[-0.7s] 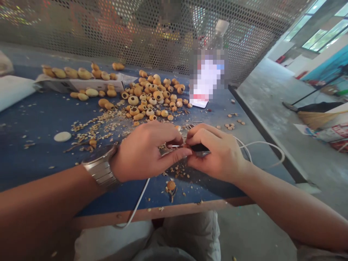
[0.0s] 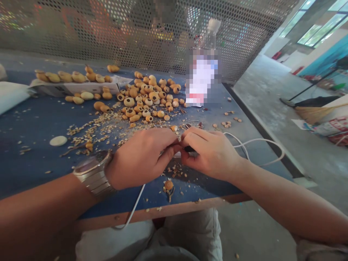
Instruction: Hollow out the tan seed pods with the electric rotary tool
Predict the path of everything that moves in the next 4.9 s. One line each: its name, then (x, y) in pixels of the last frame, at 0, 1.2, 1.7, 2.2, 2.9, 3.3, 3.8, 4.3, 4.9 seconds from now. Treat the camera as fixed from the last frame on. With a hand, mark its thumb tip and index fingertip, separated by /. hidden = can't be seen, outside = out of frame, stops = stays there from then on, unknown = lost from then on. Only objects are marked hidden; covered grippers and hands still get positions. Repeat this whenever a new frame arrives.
black electric rotary tool with white cord: (191, 149) (190, 151) (180, 157) (178, 160) (184, 154) (198, 139) (198, 139) (193, 138) (189, 140)
left hand: (175, 147)/(172, 154) (157, 108)/(178, 131) (141, 98)/(183, 126) (147, 108)/(186, 128) (147, 101)/(185, 128) (176, 138)/(172, 135) (173, 135)/(168, 143) (173, 136)/(167, 144) (176, 139)/(170, 143)
right hand: (182, 149)/(185, 148) (182, 149)/(181, 150) (173, 156)/(172, 158) (170, 159)/(170, 158) (175, 154)/(174, 155) (187, 140)/(187, 139) (189, 139)/(189, 140) (184, 139)/(182, 137) (180, 140)/(177, 137)

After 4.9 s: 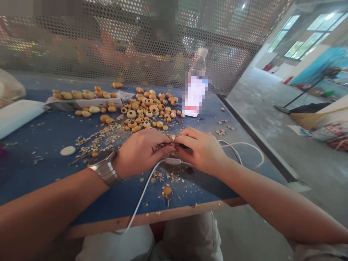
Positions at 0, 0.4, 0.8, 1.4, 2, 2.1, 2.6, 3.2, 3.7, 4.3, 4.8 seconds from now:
black electric rotary tool with white cord: (185, 147) (187, 146) (188, 147) (185, 150) (183, 153) (183, 154) (181, 154) (181, 155) (182, 158) (181, 156) (180, 154)
left hand: (173, 147)/(168, 151) (174, 147)/(171, 148) (172, 148)/(171, 151) (171, 151)/(172, 150) (174, 149)/(172, 157) (174, 151)/(174, 155) (174, 150)/(169, 160) (174, 150)/(169, 162) (172, 149)/(164, 163) (169, 156)/(167, 163) (168, 147)/(165, 160)
right hand: (177, 147)/(175, 145) (176, 150)/(174, 145) (180, 152)/(177, 149) (179, 151)/(177, 149) (178, 152)/(177, 151) (176, 153)/(177, 152) (177, 154)/(178, 154) (177, 154)/(177, 154) (176, 157)/(177, 157) (172, 161)/(176, 159) (177, 152)/(177, 151)

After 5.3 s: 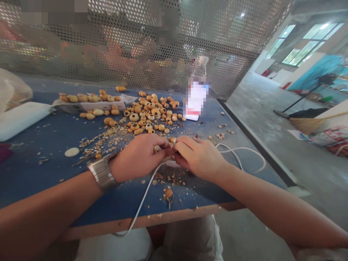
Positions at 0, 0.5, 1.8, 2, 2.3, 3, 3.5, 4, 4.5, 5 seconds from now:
black electric rotary tool with white cord: (191, 150) (203, 141) (205, 136) (206, 137) (205, 137) (208, 135) (208, 134) (208, 133) (203, 139) (203, 140)
thin metal tool bit: hidden (172, 138) (176, 145) (177, 146) (176, 145) (178, 141) (178, 142) (178, 140) hidden hidden
left hand: (172, 149)/(170, 156) (173, 139)/(171, 144) (172, 149)/(164, 160) (171, 149)/(163, 162) (170, 146)/(165, 158) (169, 145)/(169, 155) (169, 145)/(169, 156) (173, 150)/(164, 160) (178, 165)/(174, 170) (177, 169)/(179, 173)
right hand: (176, 152)/(176, 151) (189, 145)/(180, 138) (201, 126)/(186, 137) (201, 127)/(185, 139) (201, 126)/(183, 138) (205, 121)/(186, 135) (204, 121)/(186, 135) (205, 120)/(186, 133) (197, 131)/(180, 140) (198, 134)/(181, 142)

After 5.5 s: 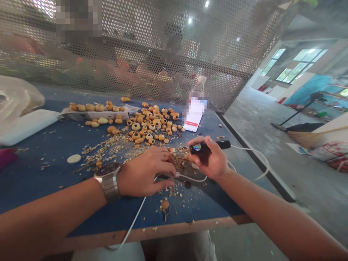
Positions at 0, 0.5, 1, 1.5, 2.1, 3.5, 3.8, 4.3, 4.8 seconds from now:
black electric rotary tool with white cord: (209, 146) (212, 142) (214, 144) (219, 145) (219, 158) (213, 175) (213, 175) (217, 170) (220, 167)
thin metal tool bit: hidden (182, 137) (184, 144) (187, 145) (181, 155) hidden hidden hidden (186, 157)
tan seed pod: hidden hidden hidden (161, 150) (162, 143) (173, 155) stops
left hand: (174, 183)/(175, 179) (173, 173)/(170, 173) (151, 160)/(159, 160) (160, 155)/(164, 151) (165, 144)/(165, 149) (169, 155)/(176, 152) stops
right hand: (206, 137)/(191, 145) (201, 133)/(192, 136) (198, 135)/(193, 141) (202, 136)/(196, 143) (199, 152)/(192, 153) (187, 166)/(184, 162) (189, 168)/(186, 163) (191, 162)/(188, 162) (194, 159)/(190, 160)

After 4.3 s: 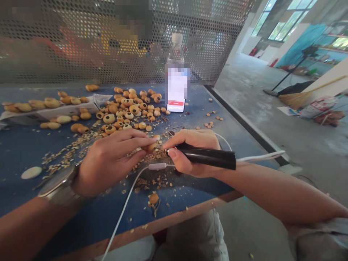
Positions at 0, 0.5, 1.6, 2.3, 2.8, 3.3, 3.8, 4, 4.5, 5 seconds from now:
black electric rotary tool with white cord: (202, 156) (205, 152) (205, 155) (205, 155) (204, 154) (206, 153) (209, 147) (210, 146) (221, 151) (220, 150)
left hand: (145, 147)/(155, 144) (146, 148)/(154, 143) (146, 147)/(153, 144) (146, 147)/(153, 145) (145, 148)/(154, 146) (146, 148)/(153, 145) (149, 150)/(152, 145) (149, 149)/(153, 143) (149, 148)/(155, 139) (147, 140)/(153, 134)
right hand: (170, 152)/(166, 152) (172, 148)/(168, 150) (171, 152)/(167, 155) (171, 153)/(168, 156) (171, 151)/(167, 155) (172, 150)/(168, 154) (172, 145)/(170, 149) (174, 143)/(172, 147) (184, 149)/(177, 146) (182, 145)/(176, 142)

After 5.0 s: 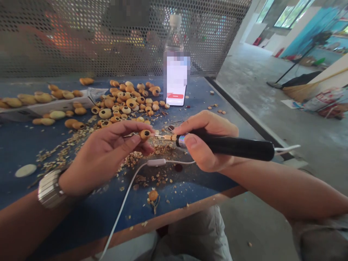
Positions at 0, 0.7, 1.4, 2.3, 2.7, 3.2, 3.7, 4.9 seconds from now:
black electric rotary tool with white cord: (223, 145) (219, 147) (217, 149) (213, 144) stops
tan seed pod: (145, 134) (146, 138) (146, 139) stops
left hand: (143, 135)/(149, 128) (153, 146)/(153, 132) (154, 148)/(155, 135) (154, 148)/(156, 134) (153, 148)/(157, 134) (154, 147)/(155, 135) (153, 147)/(155, 136) (154, 147)/(152, 137)
right hand: (180, 139)/(174, 136) (175, 139)/(173, 140) (175, 140)/(172, 147) (172, 137)/(171, 144) (171, 138)/(169, 142) stops

